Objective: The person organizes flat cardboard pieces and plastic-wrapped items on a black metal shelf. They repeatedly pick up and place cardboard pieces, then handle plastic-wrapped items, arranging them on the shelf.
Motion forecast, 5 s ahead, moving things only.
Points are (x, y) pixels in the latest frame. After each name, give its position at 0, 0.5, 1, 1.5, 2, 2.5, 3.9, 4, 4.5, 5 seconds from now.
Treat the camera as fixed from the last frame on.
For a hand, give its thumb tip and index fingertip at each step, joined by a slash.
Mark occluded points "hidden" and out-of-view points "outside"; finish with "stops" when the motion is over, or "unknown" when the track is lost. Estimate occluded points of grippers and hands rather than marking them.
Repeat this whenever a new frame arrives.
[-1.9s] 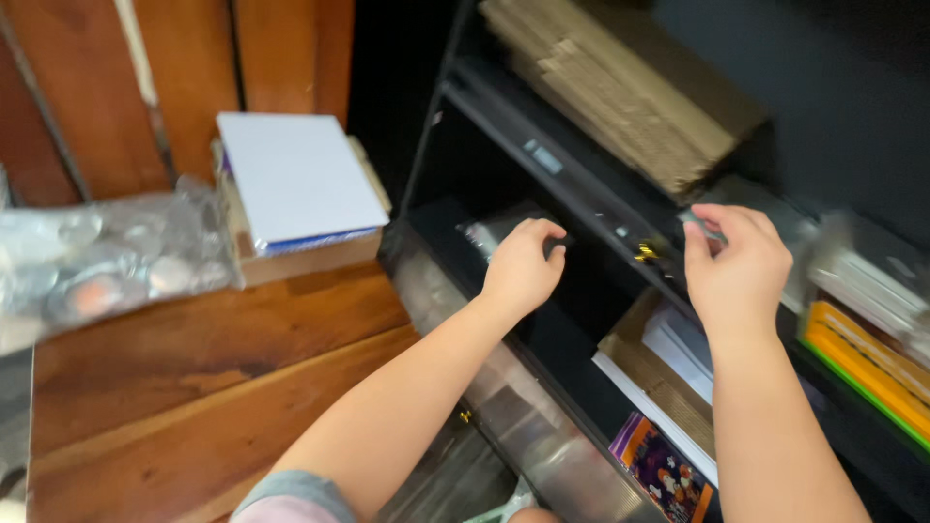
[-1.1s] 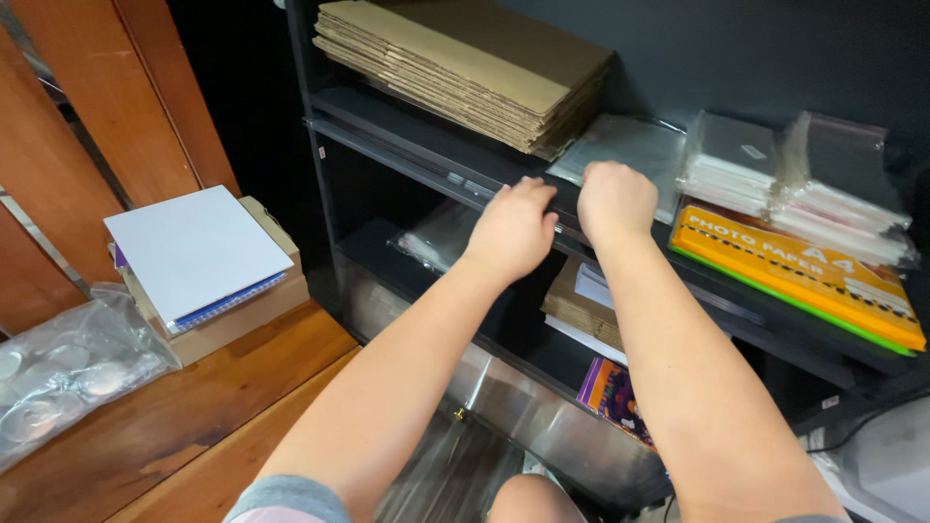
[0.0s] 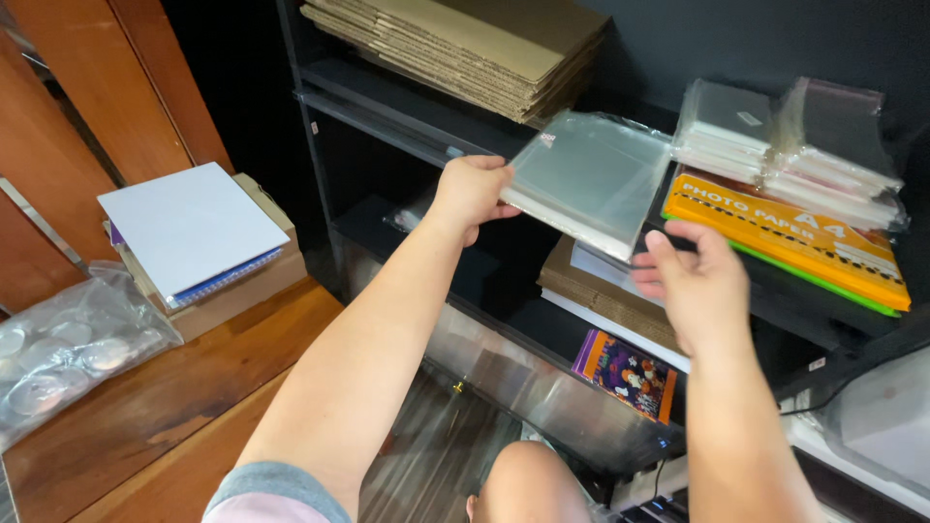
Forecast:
large pack of clear plastic sleeves: (589, 177) (576, 202) (558, 239) (487, 297) (448, 288) (466, 263) (471, 212) (468, 212) (467, 208) (453, 215)
left hand: (513, 173)/(503, 170) (506, 210)/(497, 194) (479, 271)/(474, 245) (409, 355)/(417, 313) (372, 344)/(384, 308) (389, 303)/(400, 305) (422, 237)/(425, 244) (425, 246)/(411, 241) (438, 244)/(410, 230) (418, 260)/(422, 259)
right hand: (655, 245)/(669, 235) (620, 266)/(614, 250) (591, 326)/(603, 290) (526, 385)/(535, 335) (481, 355)/(483, 315) (483, 329)/(483, 295) (472, 238)/(471, 234) (478, 240)/(471, 233) (460, 246)/(466, 239) (447, 249)/(461, 236)

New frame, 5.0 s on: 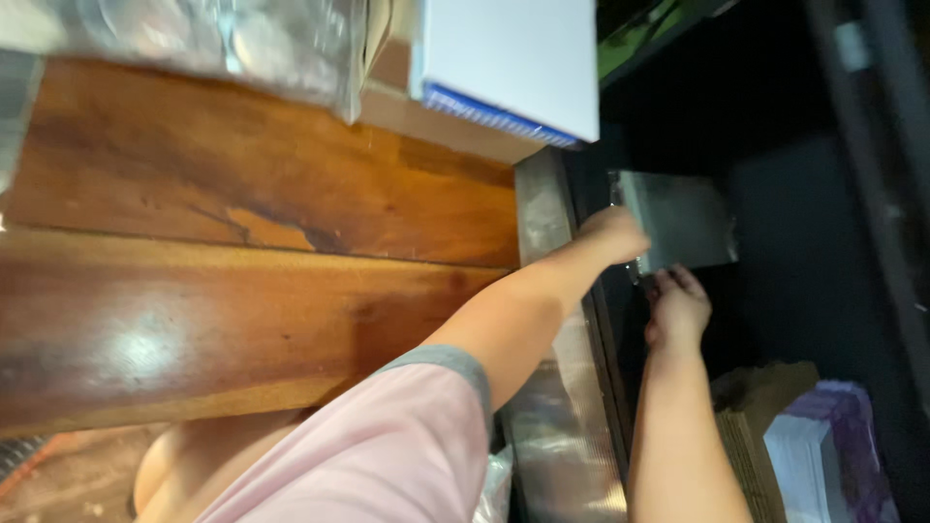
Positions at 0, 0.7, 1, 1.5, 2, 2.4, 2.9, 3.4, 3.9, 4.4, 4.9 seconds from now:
left hand: (646, 254)/(637, 249) (674, 377)/(685, 353) (797, 460)/(807, 444) outside outside outside outside outside outside outside outside
right hand: (662, 260)/(680, 259) (750, 410)/(767, 397) outside outside outside outside outside outside outside outside outside

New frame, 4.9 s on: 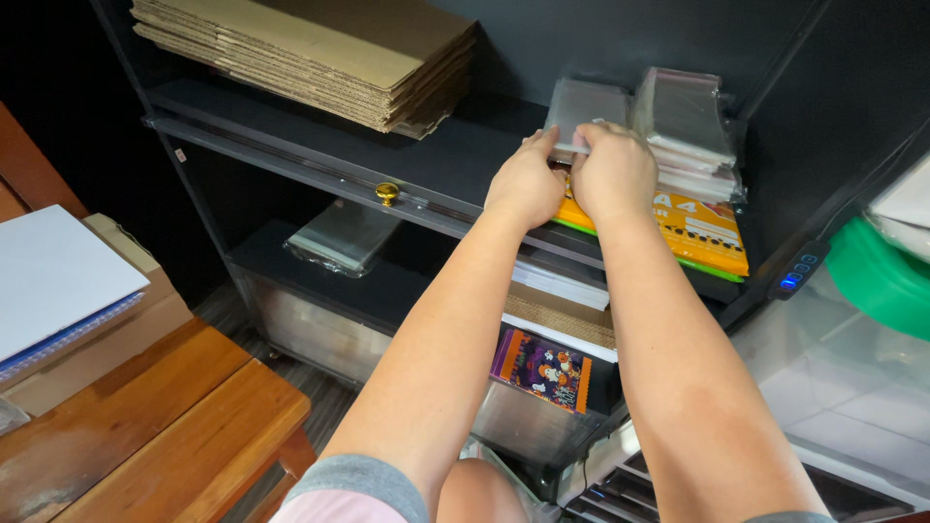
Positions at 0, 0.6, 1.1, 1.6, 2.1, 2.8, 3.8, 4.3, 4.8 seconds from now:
small pack of clear plastic sleeves: (587, 113) (588, 115) (590, 114) (589, 114) (563, 154) (450, 334) (363, 251) (354, 233) (369, 235)
left hand: (564, 174)/(559, 129) (565, 176)/(560, 130) (569, 178)/(561, 130) (551, 160)/(556, 124) (517, 144)/(516, 157) (418, 379)/(416, 339) (319, 284)/(318, 272) (300, 268)/(302, 257) (340, 273)/(348, 268)
right hand: (581, 155)/(576, 133) (582, 156)/(577, 132) (583, 157)/(579, 134) (589, 155)/(575, 142) (564, 209)/(553, 187) (477, 393)/(478, 364) (361, 285)/(360, 261) (357, 266)/(352, 254) (373, 243)/(371, 248)

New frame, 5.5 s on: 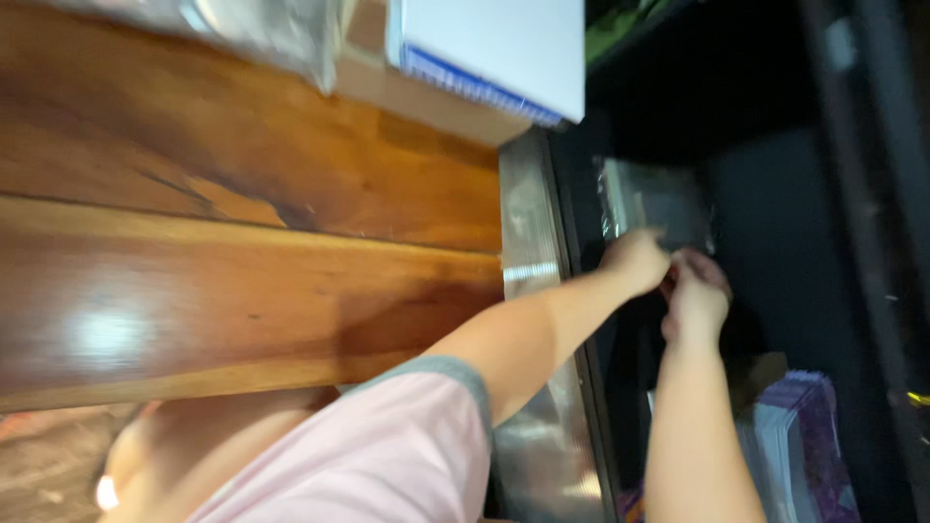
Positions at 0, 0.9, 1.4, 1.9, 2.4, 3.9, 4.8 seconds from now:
left hand: (684, 248)/(685, 229) outside outside outside outside outside outside
right hand: (675, 246)/(682, 240) outside outside outside outside outside outside

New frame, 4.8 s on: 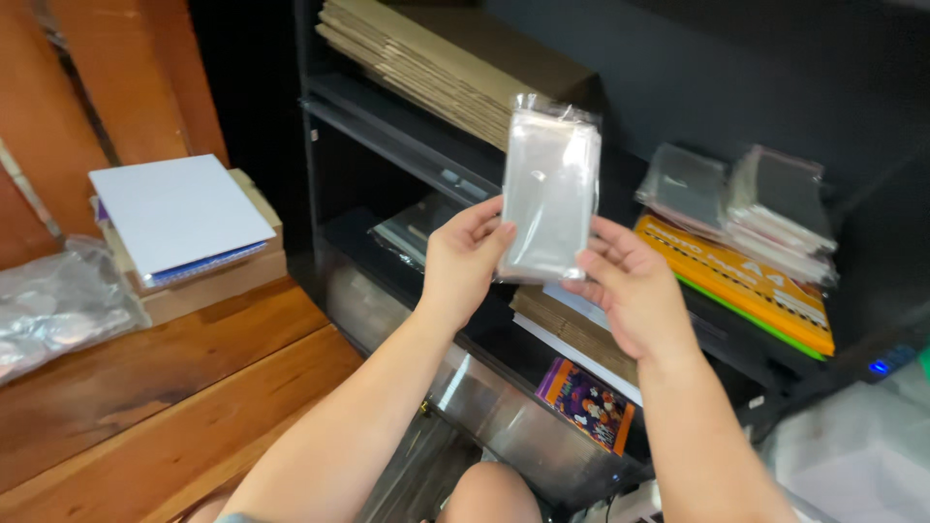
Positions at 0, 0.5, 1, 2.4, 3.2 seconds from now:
small pack of clear plastic sleeves: (549, 192) (406, 228) (385, 275) (426, 226) (428, 230)
left hand: (517, 235)/(513, 207) (386, 270)/(377, 247) (365, 294)/(365, 284) (419, 236)/(415, 224) (425, 241)/(420, 234)
right hand: (583, 264)/(586, 228) (457, 280)/(458, 248) (428, 306)/(430, 281) (452, 233)/(447, 234) (439, 236)/(444, 242)

